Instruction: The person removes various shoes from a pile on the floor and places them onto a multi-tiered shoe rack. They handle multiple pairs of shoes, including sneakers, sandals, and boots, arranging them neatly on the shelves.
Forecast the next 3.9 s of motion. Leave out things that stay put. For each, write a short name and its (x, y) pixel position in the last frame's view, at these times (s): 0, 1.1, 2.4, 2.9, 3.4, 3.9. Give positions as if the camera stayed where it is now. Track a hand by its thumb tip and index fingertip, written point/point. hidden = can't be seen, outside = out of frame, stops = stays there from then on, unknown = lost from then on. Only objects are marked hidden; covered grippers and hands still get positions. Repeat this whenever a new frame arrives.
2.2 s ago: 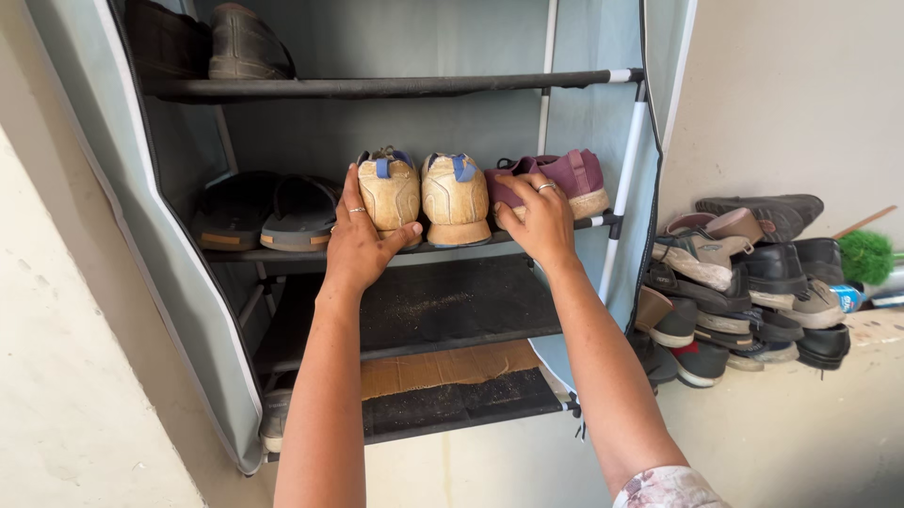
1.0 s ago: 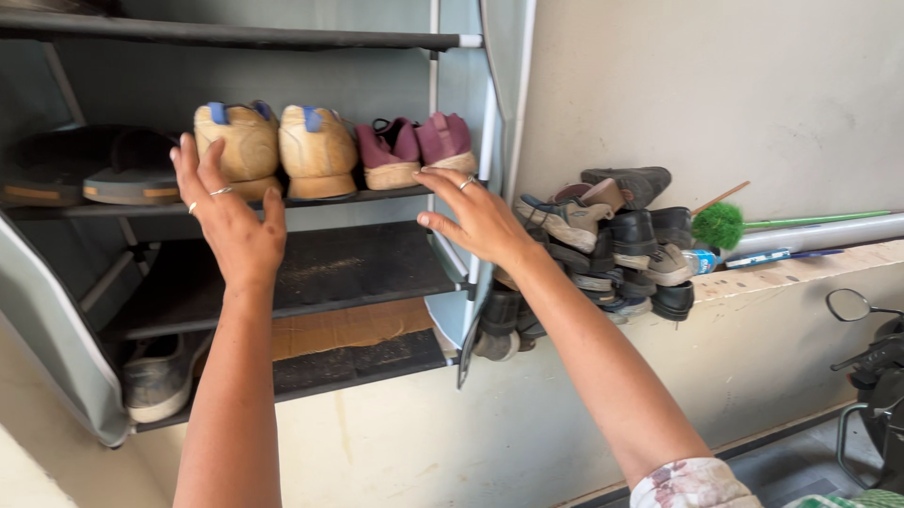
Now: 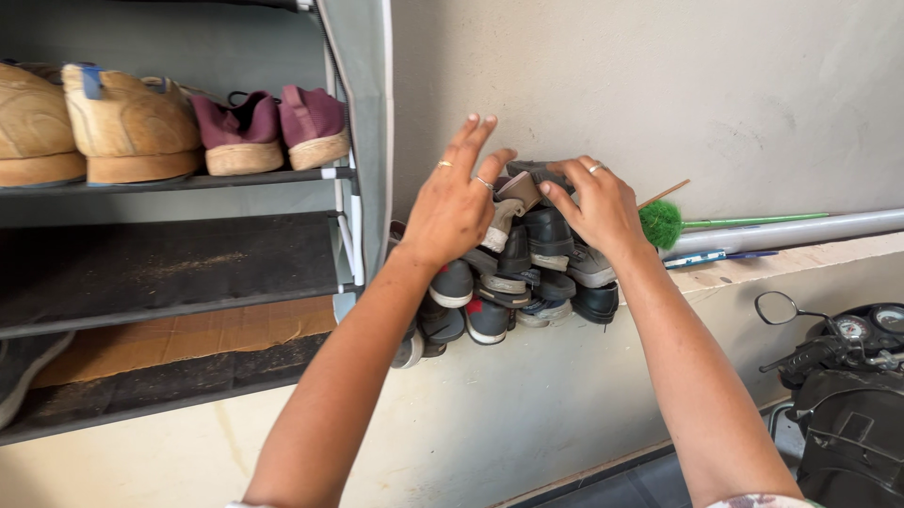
pink heeled sandal with bow: (397, 233) (403, 237) (468, 103) outside outside outside
left hand: (477, 192)/(509, 153) (423, 270)/(409, 254) (442, 220)/(437, 173) (312, 180)/(260, 87) (2, 36)/outside outside
right hand: (543, 183)/(552, 170) (453, 260)/(453, 258) (455, 174)/(471, 141) (312, 93)/(346, 36) outside outside

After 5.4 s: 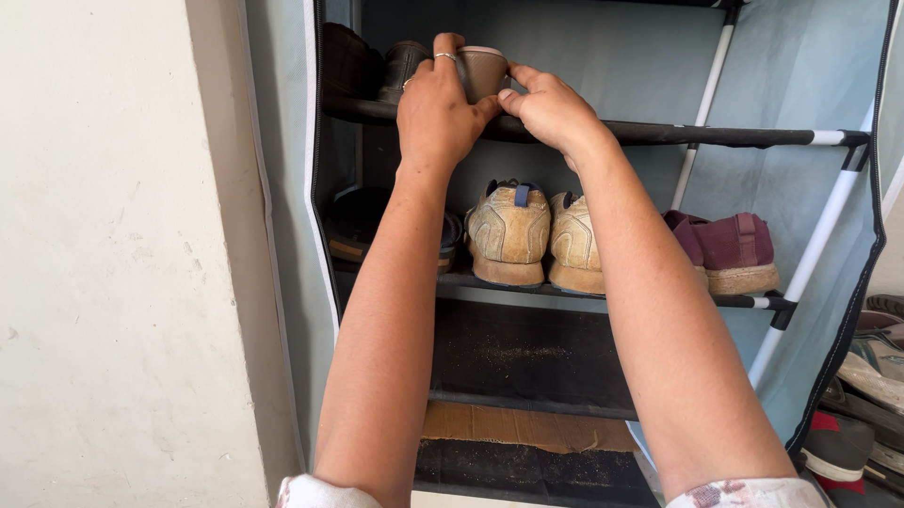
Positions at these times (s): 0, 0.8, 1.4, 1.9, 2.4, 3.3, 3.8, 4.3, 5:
pink heeled sandal with bow: (879, 322) (879, 322) (879, 322) (879, 322) (879, 322) (887, 338) (806, 315) (807, 318) (850, 293)
dark grey worn shoe: (886, 305) (886, 305) (886, 305) (886, 305) (886, 305) (880, 324) (866, 322) (865, 328) (880, 325)
left hand: (499, 102)/(455, 40) (490, 107)/(456, 36) (543, 156)/(553, 81) (746, 163)/(798, 116) outside (872, 351)/(879, 320) (858, 357)/(834, 299) (850, 358)/(831, 313) (891, 338)/(901, 286)
right hand: (500, 93)/(512, 64) (530, 94)/(512, 68) (646, 88)/(621, 76) (896, 113)/(860, 108) outside outside (897, 359)/outside (890, 362)/outside (872, 365)/(885, 320)

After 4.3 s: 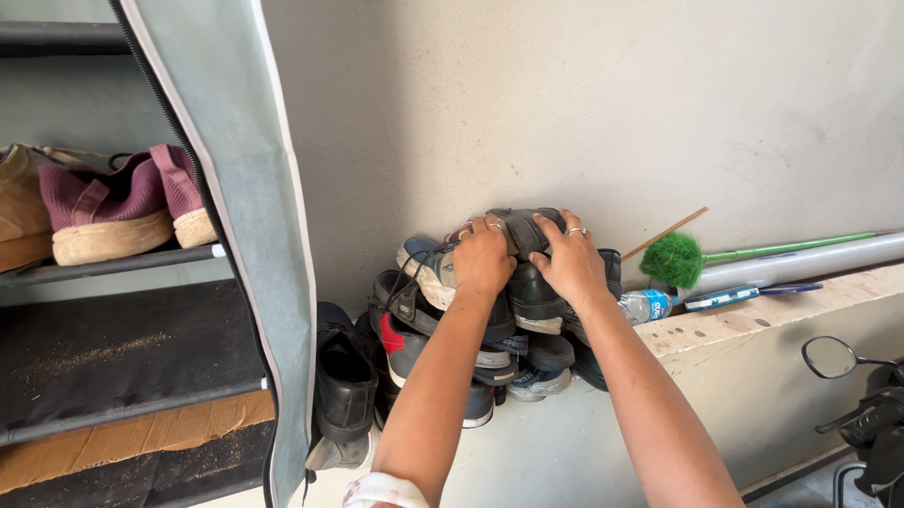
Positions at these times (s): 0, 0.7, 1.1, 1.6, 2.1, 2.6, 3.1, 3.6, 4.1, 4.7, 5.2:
pink heeled sandal with bow: (473, 233) (466, 200) (450, 188) (449, 153) (454, 86) outside hidden hidden outside outside outside
dark grey worn shoe: (527, 230) (533, 225) (517, 242) hidden hidden hidden (481, 232) stops
left hand: (510, 263)/(488, 223) (506, 237)/(497, 183) (490, 244)/(494, 184) (477, 226)/(494, 181) (462, 195)/(483, 135) (319, 90)/outside unknown
right hand: (531, 259)/(537, 216) (519, 266)/(525, 219) (505, 267)/(517, 223) (488, 239)/(493, 166) (480, 215)/(494, 129) (385, 130)/outside unknown

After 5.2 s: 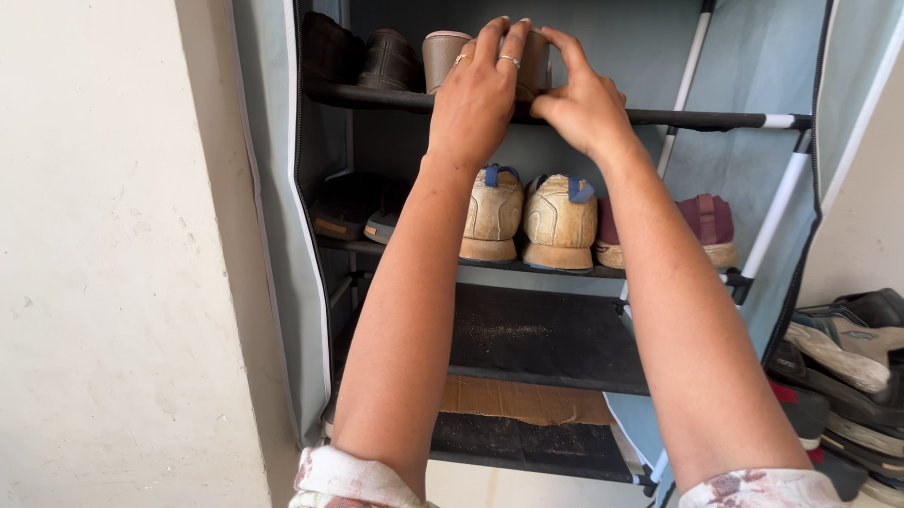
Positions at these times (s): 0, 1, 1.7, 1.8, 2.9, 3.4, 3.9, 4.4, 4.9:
left hand: (502, 87)/(522, 14) (470, 93)/(445, 27) stops
right hand: (531, 112)/(550, 35) (488, 88)/(544, 52) (497, 87)/(549, 55) (496, 83)/(550, 52) unknown

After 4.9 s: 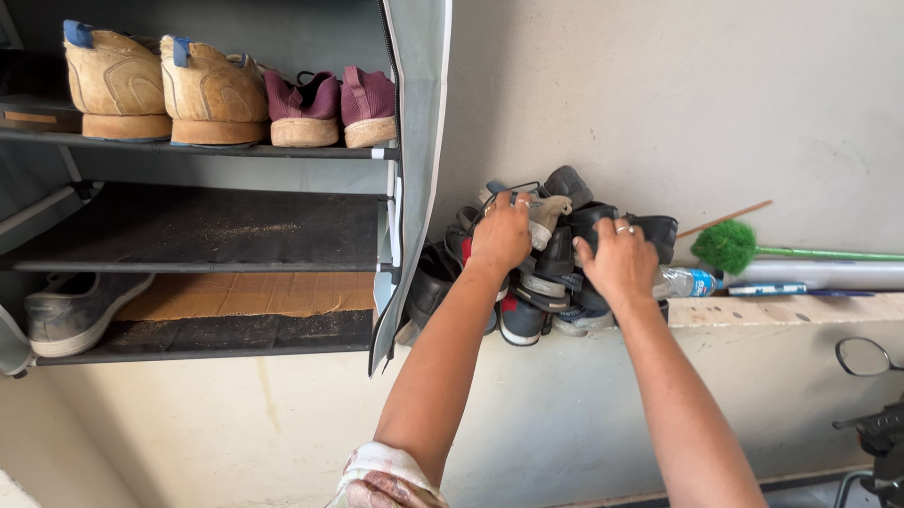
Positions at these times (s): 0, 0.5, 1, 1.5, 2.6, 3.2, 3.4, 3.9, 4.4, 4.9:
blue-grey sneaker with beige heel: (537, 213) (532, 212) (529, 210) (523, 208) (533, 185) (540, 185) (527, 185) (437, 203) (296, 235) (197, 244)
left hand: (520, 234)/(524, 200) (537, 247)/(525, 209) (553, 237)/(527, 198) (547, 243)/(535, 197) (535, 245)/(539, 197) (526, 269)/(534, 202) (512, 287)/(529, 215) (407, 318)/(416, 280) (298, 352)/(288, 294) (218, 344)/(214, 286)
right hand: (578, 242)/(600, 233) (551, 240)/(563, 241) (560, 233)/(554, 234) (580, 225)/(552, 232) (579, 214)/(540, 213) (570, 216)/(547, 209) (553, 234)/(543, 214) (459, 283)/(478, 237) (334, 296)/(363, 259) (241, 280)/(268, 263)

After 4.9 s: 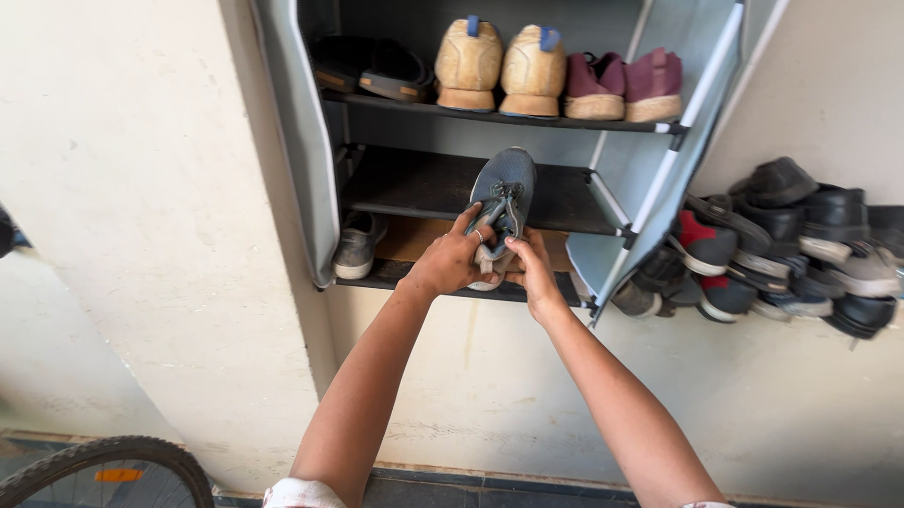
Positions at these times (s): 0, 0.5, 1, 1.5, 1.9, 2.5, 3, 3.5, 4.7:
blue-grey sneaker with beige heel: (500, 206) (425, 179) (368, 167) (352, 172) (354, 174) (355, 172) (356, 167) (344, 162) (344, 162)
left hand: (495, 285)/(491, 241) (425, 240)/(415, 199) (361, 187)/(354, 154) (350, 188)/(327, 157) (351, 201)/(327, 166) (359, 205)/(327, 167) (360, 212)/(329, 163) (397, 202)/(382, 154) (693, 246)/(712, 221)
right hand: (512, 238)/(513, 227) (431, 219)/(442, 206) (367, 207)/(387, 185) (347, 206)/(376, 191) (353, 206)/(378, 199) (361, 204)/(379, 191) (394, 215)/(395, 208) (462, 205)/(465, 195) (768, 243)/(771, 242)

